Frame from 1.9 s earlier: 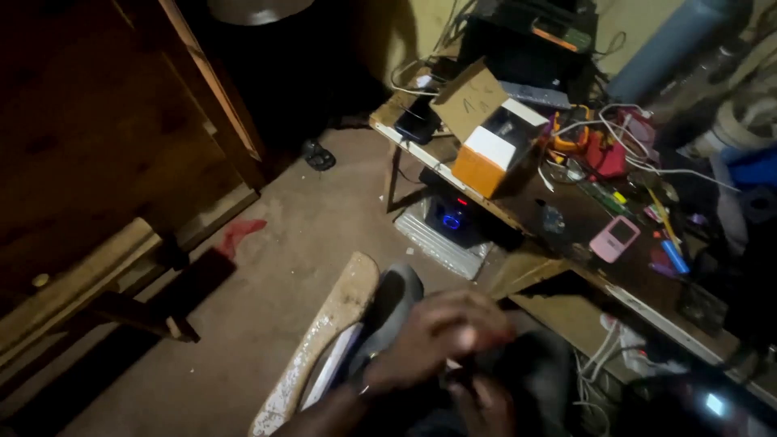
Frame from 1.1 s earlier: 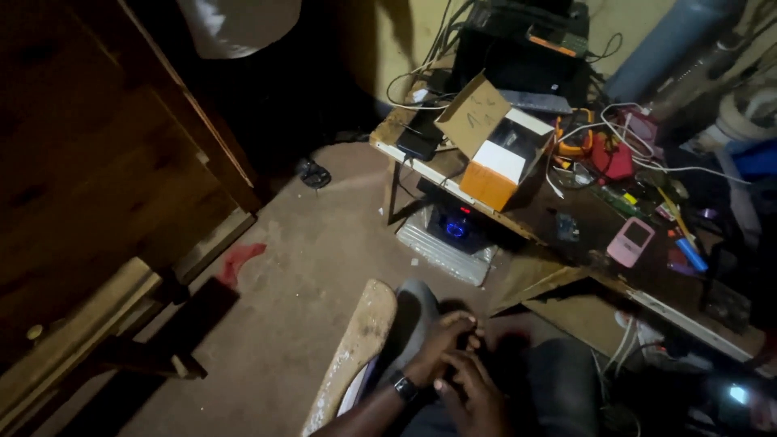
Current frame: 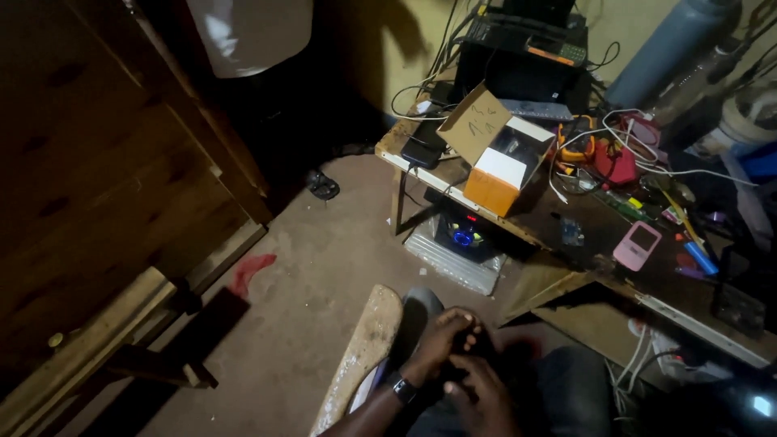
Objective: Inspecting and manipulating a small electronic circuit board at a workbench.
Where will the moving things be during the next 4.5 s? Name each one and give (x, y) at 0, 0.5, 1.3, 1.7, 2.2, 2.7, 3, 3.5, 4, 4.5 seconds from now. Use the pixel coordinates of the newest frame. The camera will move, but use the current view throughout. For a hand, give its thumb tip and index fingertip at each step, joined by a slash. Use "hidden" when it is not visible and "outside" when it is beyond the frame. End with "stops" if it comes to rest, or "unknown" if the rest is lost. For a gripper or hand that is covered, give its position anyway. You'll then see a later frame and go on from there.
right hand: (451, 386)/(451, 359) (452, 376)/(455, 350) (453, 352)/(461, 327) (455, 357)/(461, 334) (456, 357)/(460, 332) (458, 356)/(463, 332) (468, 347)/(471, 327) (477, 337)/(481, 318) (466, 339)/(468, 322) (476, 339)/(474, 328)

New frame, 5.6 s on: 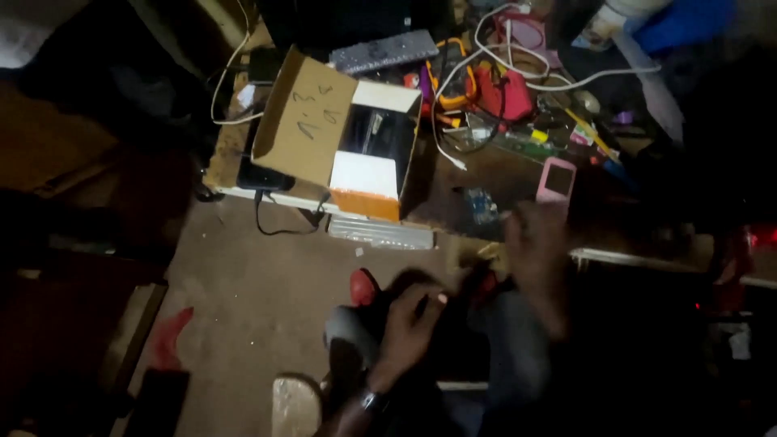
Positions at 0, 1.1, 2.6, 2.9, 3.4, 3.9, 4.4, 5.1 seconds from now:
small blue circuit board: (481, 205) (457, 304) (426, 297) (374, 220) (412, 219) (434, 224) hidden hidden
open orange and white cardboard box: (368, 155) (368, 155) (368, 155) (368, 155) (406, 157) (419, 162) stops
left hand: (442, 294)/(446, 301) (429, 299)/(438, 293) (406, 294)/(407, 296) (394, 284)/(399, 287) (388, 278)/(391, 283) (277, 155)/(250, 139) (275, 130)/(262, 118) (292, 131)/(272, 117)
right hand: (512, 210)/(527, 197) (468, 320)/(467, 287) (432, 304)/(432, 292) (387, 228)/(382, 220) (427, 221)/(419, 211) (442, 222)/(438, 216) stops

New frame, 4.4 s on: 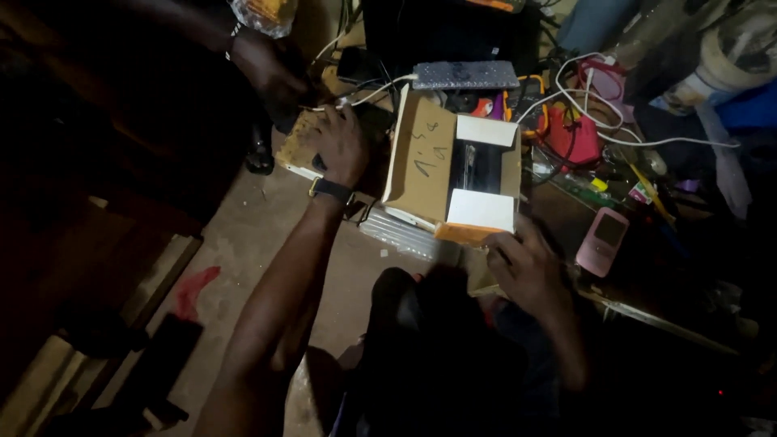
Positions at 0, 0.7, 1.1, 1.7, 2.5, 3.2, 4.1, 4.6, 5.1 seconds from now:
small blue circuit board: hidden hidden hidden hidden hidden (465, 247) (452, 282) (454, 286) (454, 290)
open orange and white cardboard box: (480, 185) (480, 181) (478, 182) (476, 185) (476, 181) (452, 173) stops
left hand: (351, 124)/(344, 112) (365, 129)/(352, 112) (412, 174)/(388, 145) (448, 245)/(443, 215) (446, 245)/(439, 210) (414, 232)/(400, 204) (434, 274)/(437, 273) stops
right hand: (493, 248)/(486, 243) (491, 248)/(487, 243) (493, 247)/(490, 241) (497, 255)/(495, 251) (494, 253)/(494, 250) (475, 265)/(474, 253) (469, 291)/(470, 265) (462, 300)/(471, 273) (452, 304)/(468, 269)

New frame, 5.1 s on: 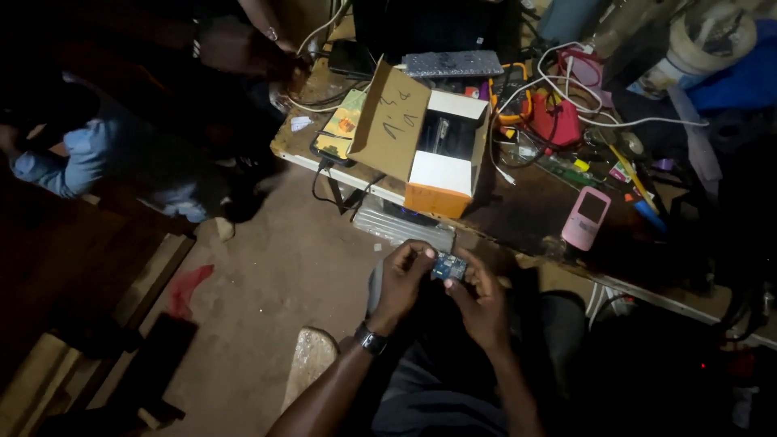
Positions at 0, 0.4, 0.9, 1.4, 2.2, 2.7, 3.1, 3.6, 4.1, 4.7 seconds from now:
small blue circuit board: (449, 267) (446, 264) (448, 270) (448, 263) (443, 254) (443, 253) (439, 254) (433, 254) stops
left hand: (434, 250)/(434, 250) (434, 252)/(437, 240) (434, 251)/(440, 248) (428, 247)/(434, 245) (422, 248)/(434, 236) (420, 248)/(432, 239) (415, 244)/(431, 239) (413, 245)/(427, 241) (423, 242)/(429, 238) (429, 244)/(432, 238)
right hand: (448, 281)/(462, 248) (445, 283)/(461, 246) (447, 287)/(461, 254) (451, 281)/(465, 247) (445, 271)/(462, 234) (445, 272)/(463, 233) (443, 274)/(461, 235) (437, 271)/(451, 235) (446, 252)/(442, 245) (448, 244)/(442, 236)

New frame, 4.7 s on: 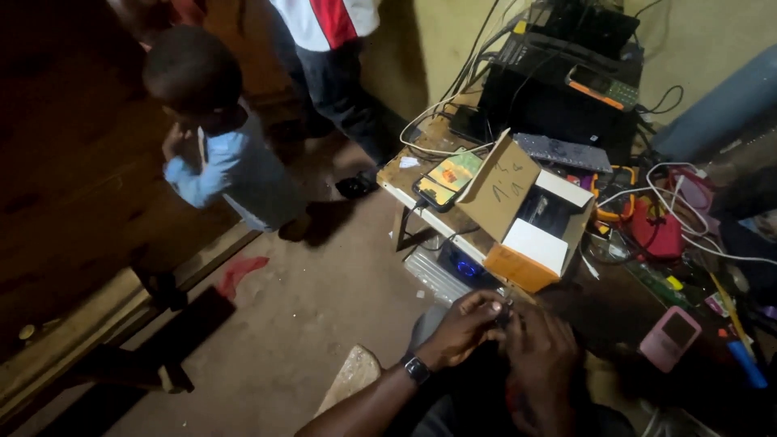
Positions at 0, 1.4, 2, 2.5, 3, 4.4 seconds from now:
left hand: (498, 306)/(501, 303) (479, 294)/(494, 295) stops
right hand: (518, 313)/(513, 304) (533, 321)/(535, 311) (528, 322)/(528, 312) (533, 324)/(531, 314) (534, 322)/(527, 313) (537, 323)/(529, 307)

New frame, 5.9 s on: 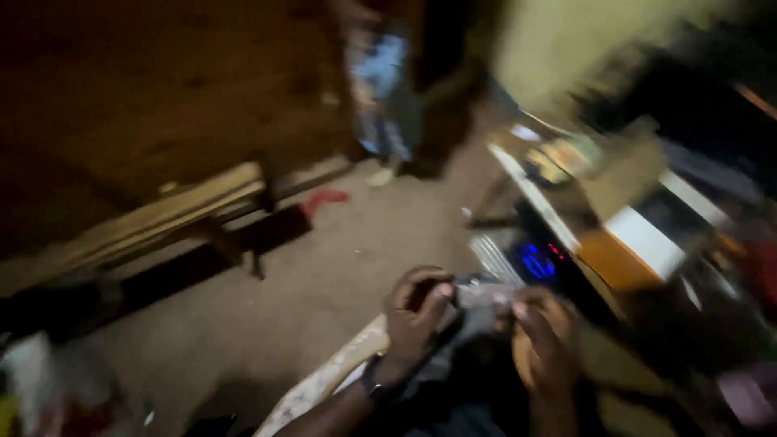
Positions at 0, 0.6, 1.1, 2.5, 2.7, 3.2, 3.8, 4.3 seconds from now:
small blue circuit board: (483, 297) (416, 300) (419, 312) (581, 366) (580, 363) (579, 363) (580, 360) (570, 352)
left hand: (450, 285)/(449, 277) (385, 298)/(384, 294) (393, 310)/(386, 317) (576, 344)/(562, 346) (572, 346)/(558, 347) (568, 348)/(565, 347) (570, 347)/(571, 345) (564, 328)/(574, 345)
right hand: (518, 310)/(516, 307) (441, 311)/(450, 286) (435, 326)/(446, 293) (578, 390)/(603, 373) (576, 389)/(598, 373) (573, 386)/(598, 374) (575, 387)/(601, 373) (571, 376)/(592, 362)

